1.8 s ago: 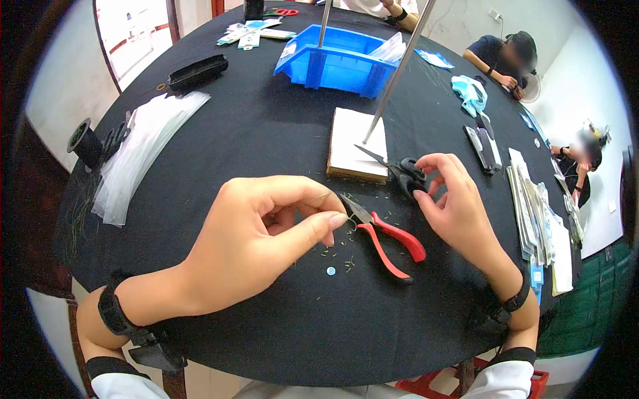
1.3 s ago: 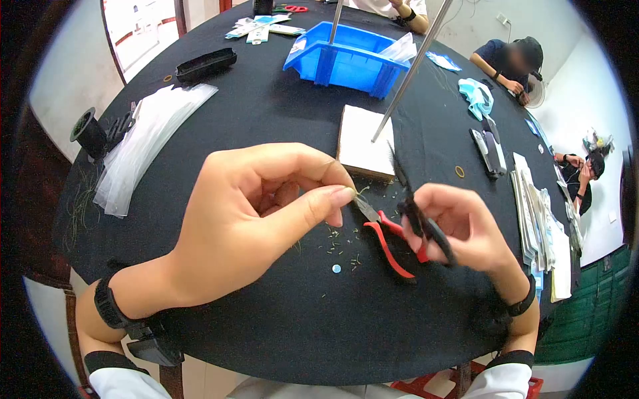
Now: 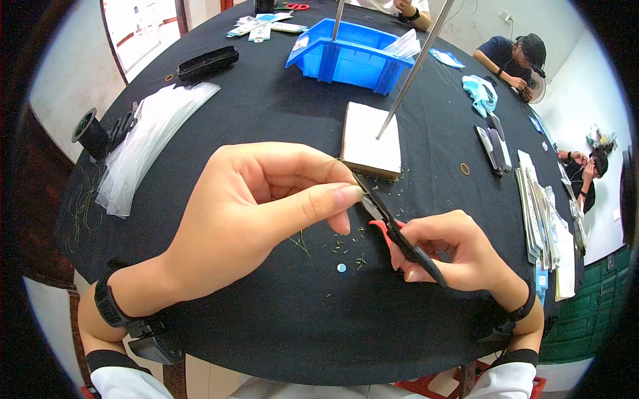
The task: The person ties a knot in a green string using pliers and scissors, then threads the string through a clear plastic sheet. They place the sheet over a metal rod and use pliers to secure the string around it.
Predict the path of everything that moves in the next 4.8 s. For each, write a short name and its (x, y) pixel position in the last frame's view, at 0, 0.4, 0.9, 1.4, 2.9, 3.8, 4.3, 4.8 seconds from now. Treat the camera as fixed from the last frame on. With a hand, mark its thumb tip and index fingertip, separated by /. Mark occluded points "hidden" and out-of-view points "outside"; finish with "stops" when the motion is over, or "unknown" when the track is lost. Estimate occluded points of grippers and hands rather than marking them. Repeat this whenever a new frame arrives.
black scissors: (395, 231) (394, 232) (396, 228) (416, 167) stops
thin green string with hook: (363, 194) (362, 194) (363, 193) (358, 193) (334, 196) (369, 223) (375, 228) (372, 229)
left hand: (351, 192)/(349, 186) (349, 191)/(347, 185) (349, 193)/(352, 187) (345, 193)/(345, 188) (315, 207)/(312, 192) (345, 227)/(356, 218) (351, 232)/(363, 221) (350, 233)/(353, 229)
right hand: (401, 274)/(396, 258) (396, 275)/(393, 259) (398, 261)/(396, 254) (436, 177)/(441, 162) (343, 202)/(343, 180) (387, 210)/(373, 245) (394, 218)/(384, 260) (385, 234)/(384, 222)

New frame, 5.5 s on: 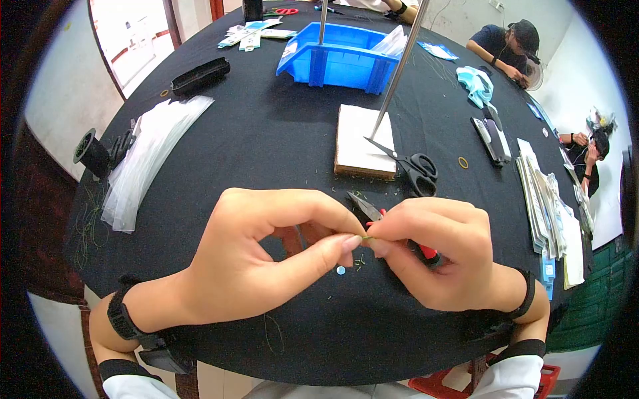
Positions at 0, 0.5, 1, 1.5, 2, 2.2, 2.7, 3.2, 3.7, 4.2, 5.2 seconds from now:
left hand: (341, 247)/(349, 238) (347, 240)/(352, 235) (343, 246)/(351, 244) (343, 249)/(346, 242) (341, 244)/(348, 234) (345, 241)/(351, 232) (339, 244)/(347, 237) (334, 242)/(345, 233) (338, 237)/(347, 229) (338, 242)/(344, 233) (338, 231)/(340, 229)
right hand: (380, 245)/(380, 240) (380, 244)/(382, 236) (382, 244)/(383, 237) (378, 250)/(380, 243) (375, 245)/(377, 239) (376, 242)/(379, 235) (374, 244)/(375, 238) (368, 244)/(365, 243) (372, 236)/(361, 237) (376, 239)/(371, 229) (377, 232)/(376, 226)

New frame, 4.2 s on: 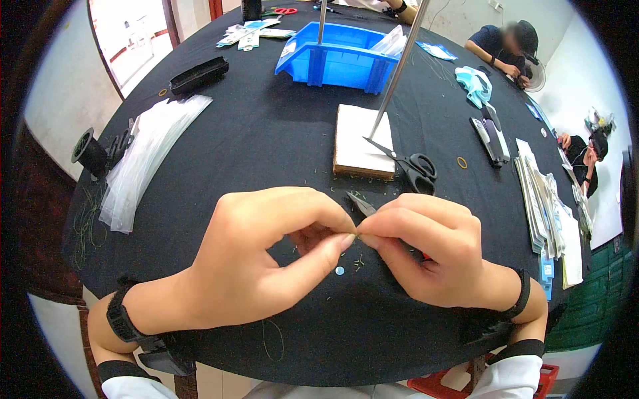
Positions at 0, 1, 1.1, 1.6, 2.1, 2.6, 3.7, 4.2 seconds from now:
red and black needle-nose pliers: (365, 206) (365, 206) (365, 206) (365, 206) (383, 226) (383, 220) (378, 231) (377, 225)
thin green string with hook: (356, 234) (358, 228) (358, 228) (353, 231) (330, 188) (328, 186) (336, 204) (334, 203)
left hand: (336, 243)/(343, 233) (337, 231)/(339, 230) (340, 232)/(342, 230) (346, 234)/(343, 236) (319, 192)/(319, 201) (319, 190)/(321, 197) (332, 208)/(332, 215) (330, 203)/(327, 212)
right hand: (374, 239)/(370, 229) (376, 232)/(374, 226) (378, 231)/(373, 221) (377, 232)/(365, 218) (392, 273)/(412, 245) (387, 251)/(365, 250) (377, 270)/(366, 259) (381, 263)/(362, 263)

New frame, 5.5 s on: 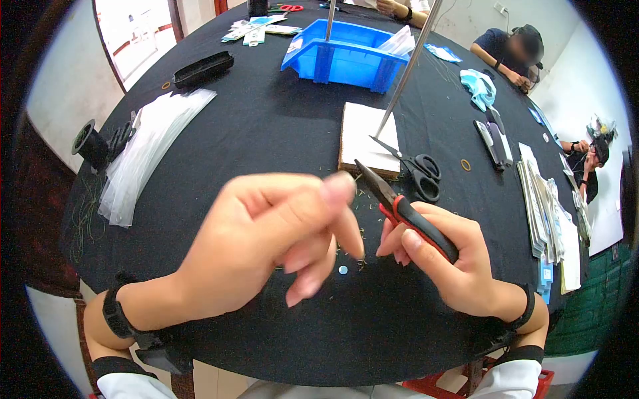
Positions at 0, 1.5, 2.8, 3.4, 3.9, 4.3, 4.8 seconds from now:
red and black needle-nose pliers: (402, 208) (408, 220) (416, 225) (424, 207) (422, 209) (406, 226) (406, 226)
thin green string with hook: (355, 178) (337, 176) (357, 195) (363, 205) (337, 159) (339, 172) (341, 177)
left hand: (329, 163)/(345, 251) (329, 183)/(341, 202) (345, 207)/(351, 228) (363, 265)/(365, 282) (321, 159)/(345, 116) (324, 200)/(345, 142) (302, 136)/(336, 110)
right hand: (402, 241)/(393, 250) (409, 252)/(393, 223) (400, 254)/(414, 237) (410, 235)/(418, 223) (406, 238)/(417, 225) (394, 253)/(411, 238) (393, 255)/(411, 240)

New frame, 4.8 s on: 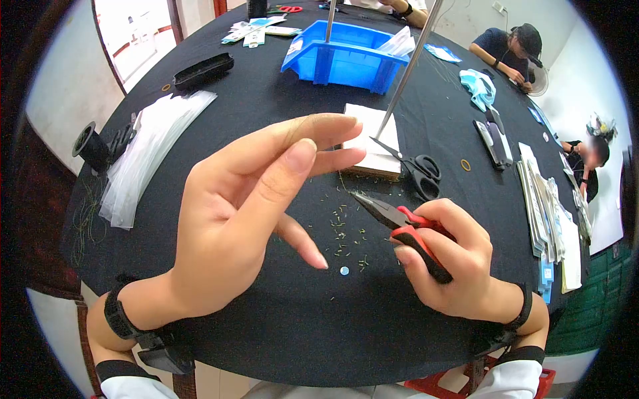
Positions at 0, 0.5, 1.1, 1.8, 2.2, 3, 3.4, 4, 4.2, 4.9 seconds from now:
red and black needle-nose pliers: (406, 226) (411, 231) (411, 236) (405, 232) (395, 240) (407, 239) (402, 232) (415, 224) (412, 222) (404, 223)
thin green string with hook: (340, 179) (352, 196) (350, 200) (356, 197) (346, 198) (355, 195) (353, 194) (351, 194) (350, 193) (346, 199)
left hand: (302, 139)/(335, 112) (330, 192)/(348, 189) (332, 179)/(351, 196) (348, 211)/(362, 212) (336, 218)/(337, 211) (338, 204)/(347, 203) (338, 196)/(344, 193) (330, 203)/(333, 191) (329, 208)/(333, 196) (338, 210)/(347, 213)
right hand: (394, 256)/(411, 240) (395, 262)/(410, 244) (395, 264)/(407, 246) (421, 251)/(393, 267) (423, 230)/(385, 290) (442, 212)/(418, 302) (426, 243)/(396, 279) (417, 257)/(414, 237) (411, 250)/(422, 230) (397, 253)/(412, 236)

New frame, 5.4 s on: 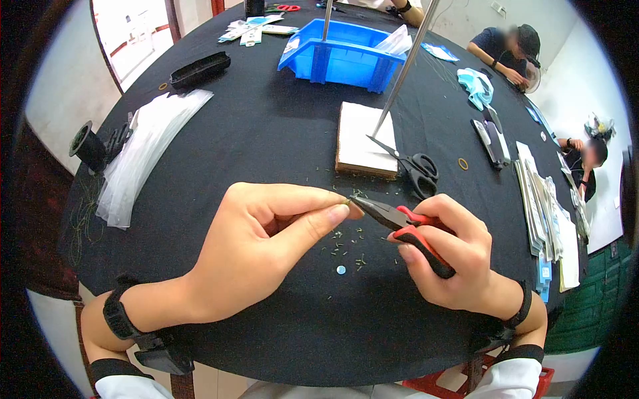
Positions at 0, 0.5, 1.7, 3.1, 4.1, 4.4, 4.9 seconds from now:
red and black needle-nose pliers: (407, 225) (447, 188) (411, 246) (390, 249) (391, 240) (390, 241) (394, 246)
thin green string with hook: (347, 201) (355, 219) (378, 268) (347, 215) (346, 212) (349, 220) (348, 222)
left hand: (338, 210)/(347, 210) (338, 234)/(345, 233) (361, 278)/(369, 273) (332, 225)/(338, 220) (334, 222)/(339, 220) (336, 226)/(340, 226) (338, 229)/(341, 233)
right hand: (397, 254)/(410, 239) (433, 210)/(438, 205) (389, 268)/(403, 256) (384, 287)/(385, 271) (392, 278)/(386, 267) (400, 271)/(390, 280) (394, 276)/(395, 271)

